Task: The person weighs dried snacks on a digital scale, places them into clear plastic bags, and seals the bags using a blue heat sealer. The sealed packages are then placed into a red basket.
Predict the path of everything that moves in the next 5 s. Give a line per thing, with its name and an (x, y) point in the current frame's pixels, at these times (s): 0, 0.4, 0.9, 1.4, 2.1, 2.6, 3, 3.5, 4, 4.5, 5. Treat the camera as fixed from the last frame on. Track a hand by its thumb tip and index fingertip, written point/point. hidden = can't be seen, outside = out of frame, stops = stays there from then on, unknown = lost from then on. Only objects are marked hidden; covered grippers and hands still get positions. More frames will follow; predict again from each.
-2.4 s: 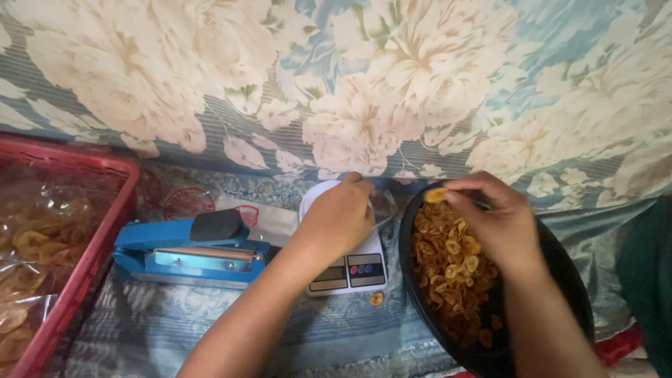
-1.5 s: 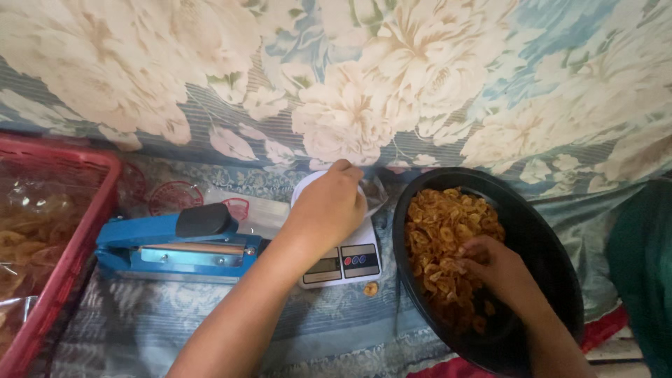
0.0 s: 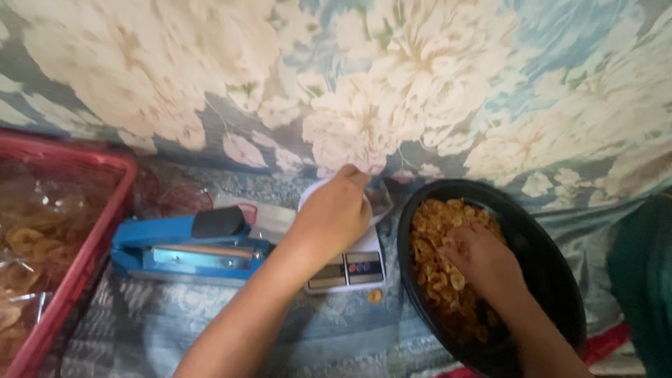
clear plastic bag of banana chips: (378, 200) (385, 210) (372, 196) (376, 196) (381, 197) (387, 194) (401, 203) (396, 198) (396, 208) (394, 196) (400, 206)
left hand: (360, 199)/(365, 185) (368, 211)/(369, 202) (354, 199)/(360, 183) (363, 143)/(355, 131) (366, 196)/(374, 179) (370, 190)/(377, 179) (387, 207)/(387, 198) (381, 200)/(381, 192) (382, 204)/(387, 196) (379, 197)/(381, 190) (385, 205)/(384, 200)
right hand: (443, 249)/(454, 242) (453, 215)/(453, 206) (432, 180)/(427, 165) (458, 237)/(462, 226) (434, 194)/(427, 178) (467, 228)/(463, 220) (418, 201)/(413, 180) (469, 223)/(478, 216) (409, 200)/(411, 179) (487, 260)/(484, 241) (478, 209)/(478, 197)

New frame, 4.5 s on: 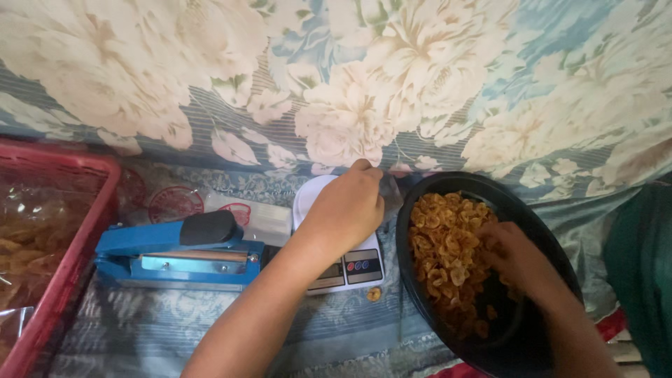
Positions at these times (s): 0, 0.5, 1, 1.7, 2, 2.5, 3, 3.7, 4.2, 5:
clear plastic bag of banana chips: (391, 194) (397, 204) (387, 198) (397, 203) (396, 207) (385, 197) (391, 202) (373, 192) (386, 199) (389, 200)
banana chip: hidden hidden hidden (456, 203) (394, 195) hidden hidden hidden hidden hidden
left hand: (374, 196)/(376, 187) (381, 204)/(380, 198) (369, 204)/(371, 192) (381, 207)/(379, 200) (386, 207)/(380, 201) (369, 196)/(371, 186) (375, 203)/(372, 194) (358, 190)/(364, 170) (370, 200)/(372, 192) (372, 199)/(374, 190)
right hand: (482, 255)/(480, 236) (476, 206)/(476, 193) (456, 206)/(458, 197) (465, 209)/(462, 198) (419, 196)/(412, 173) (461, 242)/(453, 222) (471, 211)/(474, 203) (451, 213)/(460, 210) (459, 211)/(460, 209) (441, 215)/(443, 203)

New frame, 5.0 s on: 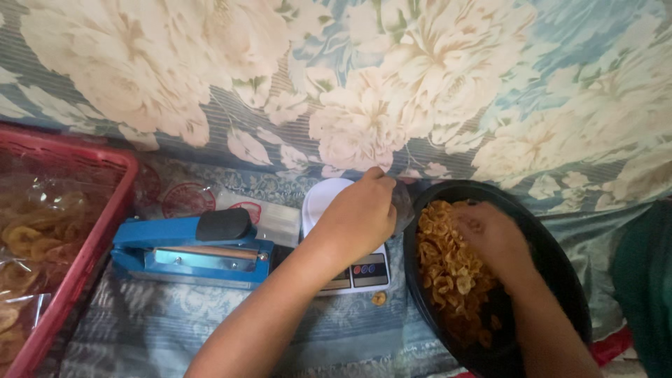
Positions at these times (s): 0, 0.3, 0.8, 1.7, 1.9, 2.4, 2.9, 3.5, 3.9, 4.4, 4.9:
banana chip: hidden hidden hidden hidden hidden hidden hidden hidden (473, 222) (441, 198) hidden
right hand: (453, 223)/(455, 211) (438, 235)/(450, 229) (433, 233)/(426, 217) (426, 215)/(424, 208) (421, 231)/(418, 220) (442, 223)/(438, 213) (416, 208)/(416, 188) (471, 260)/(468, 248) (475, 227)/(475, 221) (456, 203)/(457, 191) (430, 245)/(427, 228)

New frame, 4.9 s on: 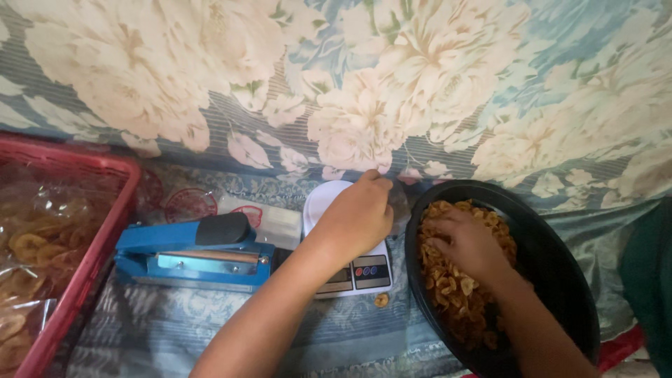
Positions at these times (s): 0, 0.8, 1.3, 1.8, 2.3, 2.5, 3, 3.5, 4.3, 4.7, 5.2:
clear plastic bag of banana chips: (399, 206) (395, 202) (401, 204) (393, 204) (381, 212) (376, 205) (382, 207) (393, 213) (393, 207) (408, 216) (393, 201)
left hand: (384, 206)/(386, 196) (379, 202)/(382, 188) (389, 207)/(388, 200) (378, 201)/(382, 192) (378, 183)/(365, 191) (367, 188)/(368, 181) (373, 196)/(381, 191) (382, 206)/(385, 204) (381, 201)/(382, 202) (397, 218)/(394, 214) (376, 193)/(375, 197)
right hand: (433, 244)/(430, 226) (457, 197)/(460, 190) (458, 206)/(459, 203) (412, 220)/(398, 199) (401, 227)/(401, 221) (441, 221)/(439, 198) (456, 257)/(455, 244) (419, 202)/(418, 188) (474, 290)/(479, 279) (454, 218)/(457, 202) (455, 280)/(462, 264)

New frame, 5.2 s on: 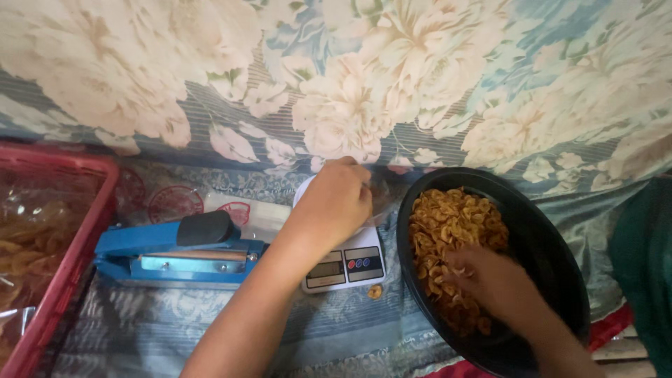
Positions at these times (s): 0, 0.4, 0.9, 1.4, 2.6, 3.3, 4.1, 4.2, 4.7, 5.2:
clear plastic bag of banana chips: (379, 196) (392, 207) (383, 201) (389, 209) (371, 216) (370, 172) (393, 180) (387, 172) (351, 191) (354, 209)
left hand: (362, 188)/(361, 192) (378, 200)/(376, 200) (371, 198)/(370, 197) (375, 201)/(373, 202) (352, 191)/(353, 194) (380, 173)/(366, 115) (398, 189)/(399, 173) (389, 183)/(385, 146) (356, 163)/(351, 123) (352, 202)/(352, 165)
right hand: (444, 275)/(450, 257) (457, 246)/(455, 233) (437, 237)/(439, 229) (443, 271)/(447, 263) (393, 214)/(398, 213) (415, 167)/(411, 160) (432, 160)/(425, 149) (423, 155)/(419, 147) (362, 229)/(356, 220) (392, 247)/(396, 231)

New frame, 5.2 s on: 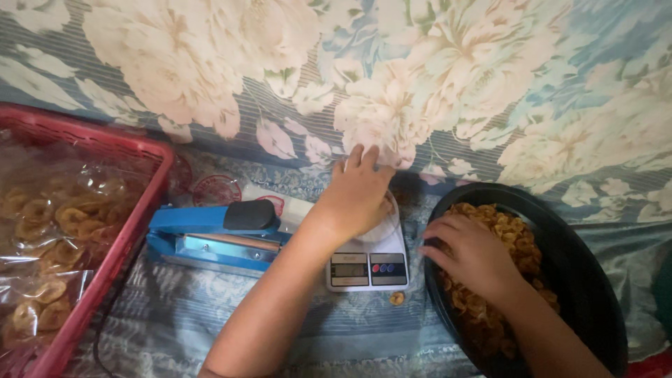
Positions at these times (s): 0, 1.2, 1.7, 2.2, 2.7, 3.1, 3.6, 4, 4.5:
banana chip: hidden hidden hidden (515, 244) (520, 246) (407, 273) hidden hidden hidden
left hand: (386, 205)/(389, 169) (370, 212)/(377, 203) (370, 208)/(380, 204) (379, 202)/(383, 190) (375, 199)/(382, 180) (377, 202)/(379, 184) (374, 222)/(383, 187) (369, 204)/(386, 186) (379, 212)/(395, 196)
right hand: (422, 253)/(427, 237) (381, 231)/(378, 221) (386, 232)/(381, 221) (516, 246)/(517, 238) (525, 249)/(526, 244) (417, 277)/(415, 269) (437, 257)/(445, 252) (449, 267)/(442, 251) (411, 275)/(396, 239)

